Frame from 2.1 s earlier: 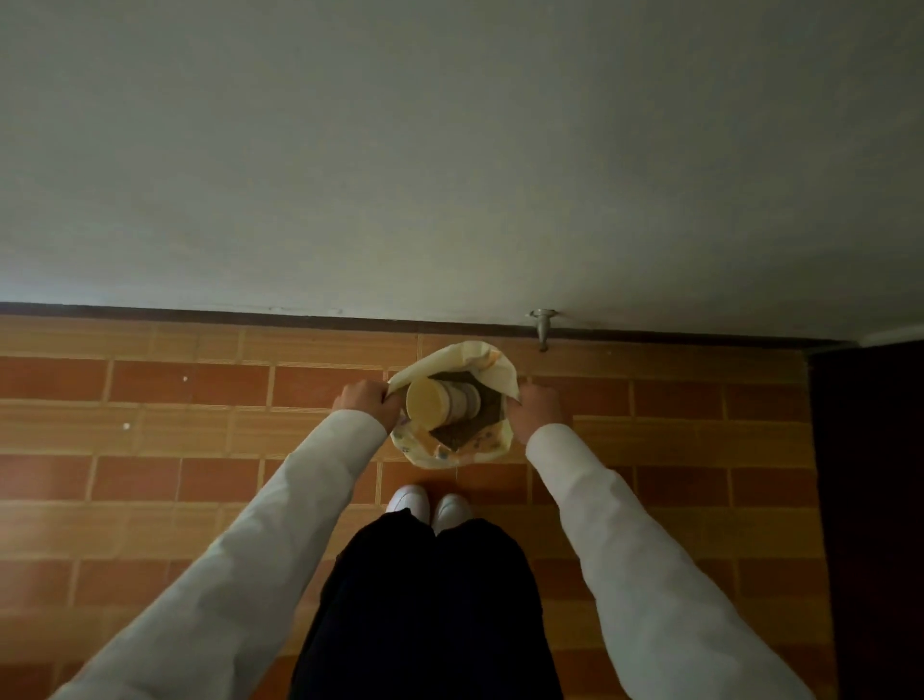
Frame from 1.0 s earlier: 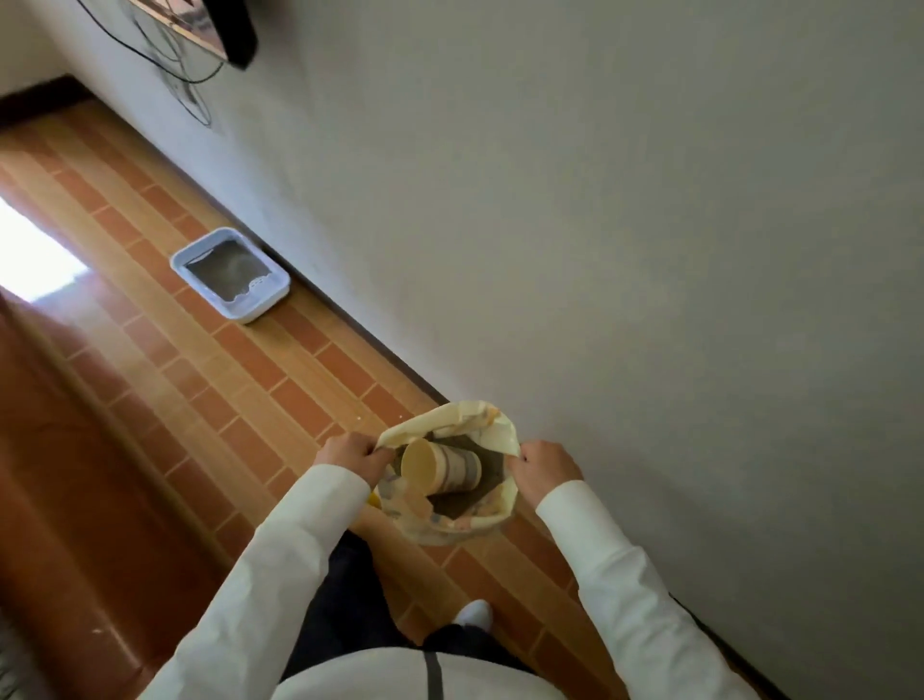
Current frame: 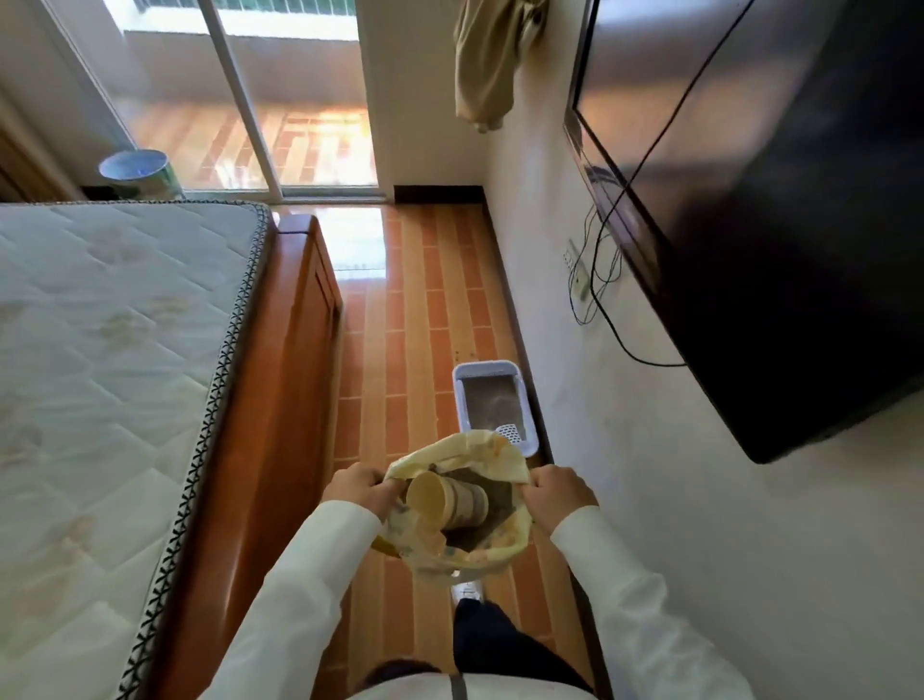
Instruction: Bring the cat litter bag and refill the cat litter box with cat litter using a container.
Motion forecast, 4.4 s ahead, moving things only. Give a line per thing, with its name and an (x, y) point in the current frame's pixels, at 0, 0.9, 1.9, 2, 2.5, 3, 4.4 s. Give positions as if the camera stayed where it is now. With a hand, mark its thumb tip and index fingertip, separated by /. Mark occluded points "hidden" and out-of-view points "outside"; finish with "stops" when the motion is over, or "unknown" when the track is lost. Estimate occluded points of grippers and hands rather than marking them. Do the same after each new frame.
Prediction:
pale yellow cat litter bag: (456, 505) (412, 237) (469, 259) (471, 273) (476, 322) (473, 327) (473, 337)
paper cup: (446, 501) (404, 237) (464, 259) (466, 273) (471, 322) (470, 327) (476, 339)
left hand: (401, 472)/(401, 492) (380, 215)/(379, 230) (448, 250)/(443, 254) (451, 265)/(446, 266) (461, 317)/(453, 322) (463, 325)/(453, 329) (463, 338)/(454, 344)
right hand: (520, 475)/(519, 500) (458, 230)/(455, 242) (494, 258)/(493, 269) (494, 275)/(493, 284) (499, 324)/(496, 327) (486, 325)/(490, 328) (469, 344)/(490, 340)

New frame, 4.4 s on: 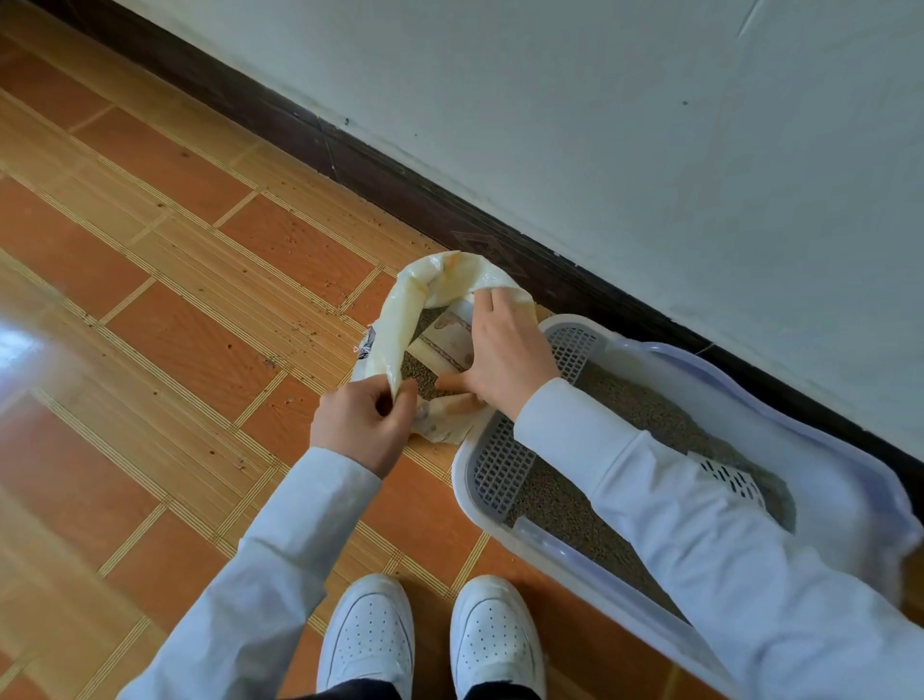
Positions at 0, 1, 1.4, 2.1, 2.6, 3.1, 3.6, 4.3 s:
pale yellow cat litter bag: (430, 343) (442, 348) (454, 353) (456, 356) (451, 350) (428, 341) (431, 343) (448, 354)
paper cup: (449, 343) (497, 346) (616, 395) (670, 398) (617, 327) (453, 341) (442, 357) (575, 372)
left hand: (412, 381)/(389, 423) (421, 380)/(394, 415) (426, 386)/(408, 414) (427, 387)/(411, 410) (419, 382)/(403, 415) (412, 377)/(396, 411) (419, 384)/(397, 416) (426, 387)/(404, 417)
right hand: (431, 372)/(478, 301) (510, 361)/(512, 335) (620, 422)/(633, 368) (637, 434)/(706, 353) (586, 365)/(659, 282) (449, 378)/(466, 291) (447, 389)/(448, 335) (589, 390)/(584, 350)

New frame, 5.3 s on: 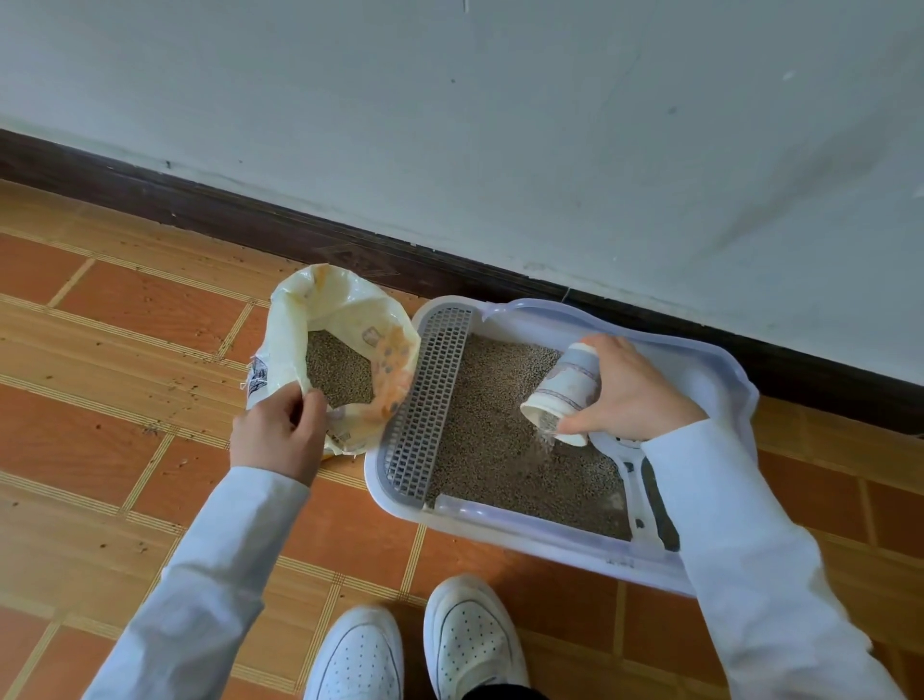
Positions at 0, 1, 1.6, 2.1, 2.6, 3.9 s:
pale yellow cat litter bag: (335, 361) (313, 362) (318, 365) (320, 357) (315, 375) (315, 375)
paper cup: (566, 393) (335, 315) (320, 377) (335, 350) (505, 343) (649, 399)
left hand: (309, 393)/(303, 423) (287, 388)/(292, 421) (298, 400)/(288, 436) (289, 374)/(272, 427) (433, 418)/(436, 394) (422, 457)/(440, 412)
right hand: (558, 428)/(574, 345) (315, 354)/(356, 268) (336, 354)/(316, 328) (334, 355)/(360, 313) (517, 355)/(531, 327) (630, 429)/(677, 362)

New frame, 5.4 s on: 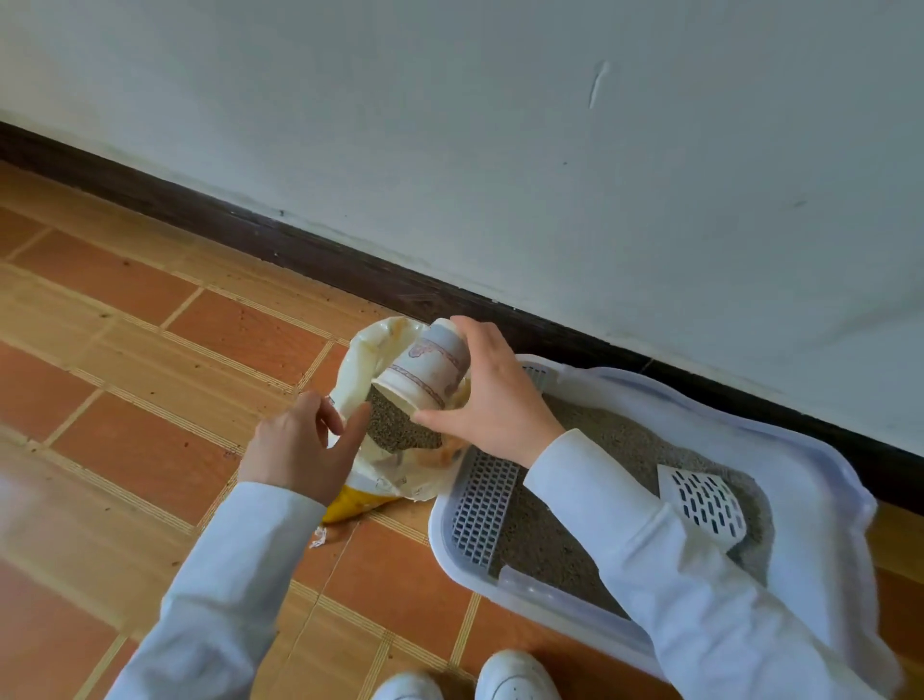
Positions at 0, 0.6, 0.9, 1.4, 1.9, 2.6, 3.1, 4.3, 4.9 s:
paper cup: (424, 369) (382, 396) (383, 404) (408, 399) (494, 384) (705, 474) (718, 485) (646, 382) (397, 389)
left hand: (362, 405)/(332, 434) (349, 410)/(331, 441) (355, 416)/(337, 446) (363, 408)/(336, 436) (438, 409)/(432, 411) (540, 476)/(538, 445) (545, 485)/(541, 456) (449, 418)/(448, 388) (358, 413)/(318, 422)
right hand: (409, 418)/(443, 323) (404, 424)/(394, 364) (381, 435)/(381, 375) (398, 421)/(422, 359) (510, 396)/(524, 357) (695, 492)/(736, 452) (710, 509)/(752, 448) (620, 419)/(686, 340) (384, 435)/(403, 342)

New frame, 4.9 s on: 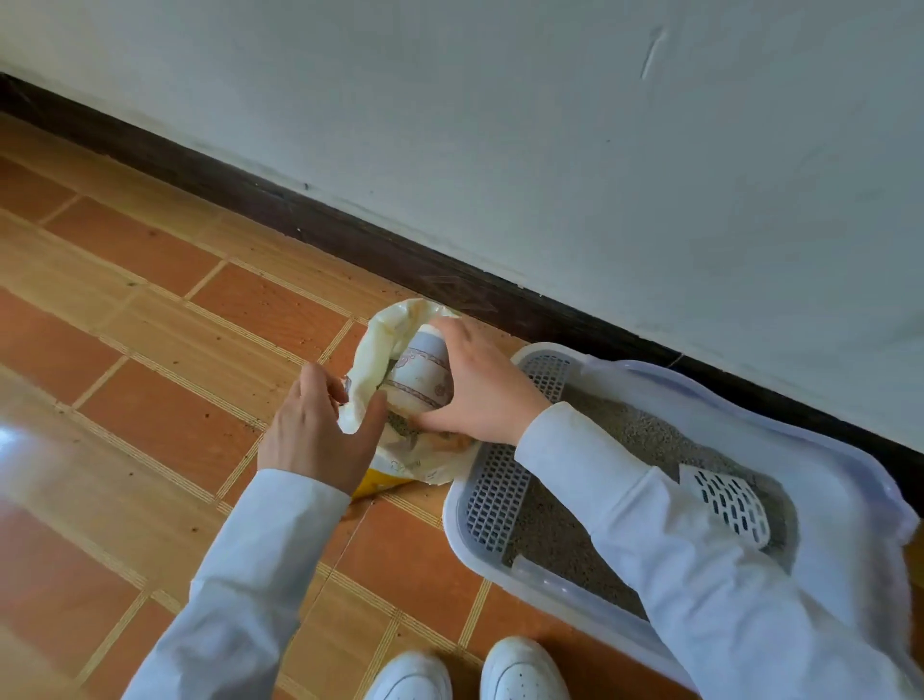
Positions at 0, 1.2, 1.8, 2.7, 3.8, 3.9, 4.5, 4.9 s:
pale yellow cat litter bag: (407, 397) (380, 373) (52, 173) hidden hidden hidden hidden hidden
paper cup: (420, 372) (384, 370) (60, 177) hidden hidden hidden hidden hidden
left hand: (380, 394)/(339, 401) (309, 391)/(308, 429) outside unknown
right hand: (405, 418)/(427, 324) (430, 310)/(442, 321) (272, 64)/(287, 58) unknown

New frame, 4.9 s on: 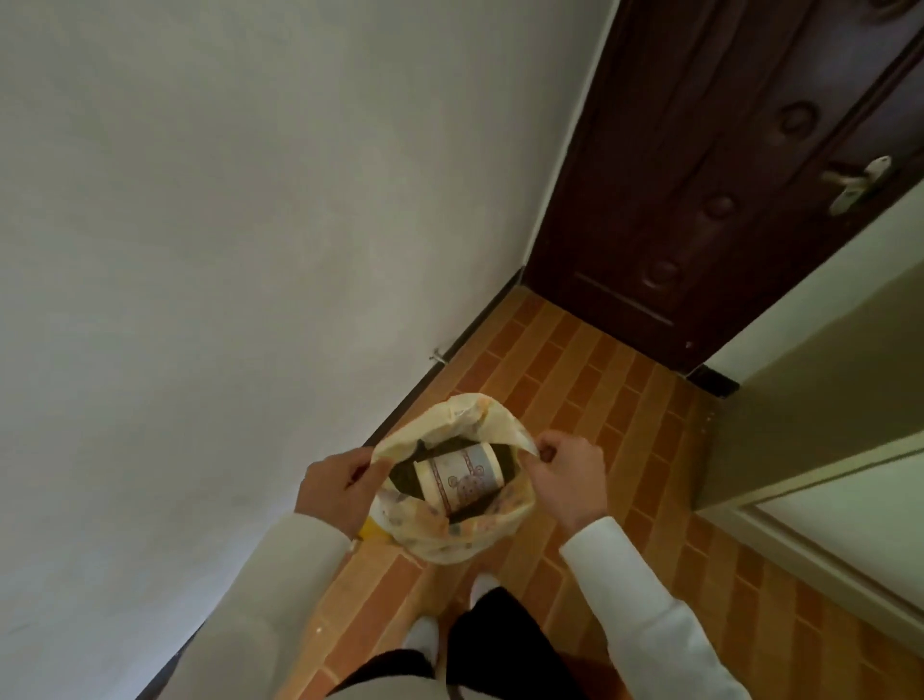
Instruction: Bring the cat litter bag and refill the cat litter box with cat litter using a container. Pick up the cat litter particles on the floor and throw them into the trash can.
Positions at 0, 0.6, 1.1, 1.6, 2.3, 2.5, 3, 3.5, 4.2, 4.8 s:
pale yellow cat litter bag: (453, 478) (458, 340) (439, 389) (427, 412) (426, 415) (426, 415) (426, 415) (426, 415) (426, 415) hidden
paper cup: (459, 478) (460, 336) (442, 387) (429, 411) (434, 401) (434, 401) (434, 401) (434, 401) hidden hidden
left hand: (387, 457)/(388, 479) (420, 343)/(423, 359) (415, 394)/(418, 399) (410, 420)/(414, 426) (416, 386)/(400, 381) (410, 349)/(391, 340) (416, 289)/(387, 292) (440, 367)/(408, 363) outside outside
right hand: (523, 448)/(527, 464) (491, 315)/(496, 316) (460, 369)/(461, 371) (444, 397)/(447, 396) (451, 352)/(447, 341) (453, 313)/(444, 301) (457, 248)/(440, 230) (450, 276)/(421, 264) (346, 551)/(289, 569) outside

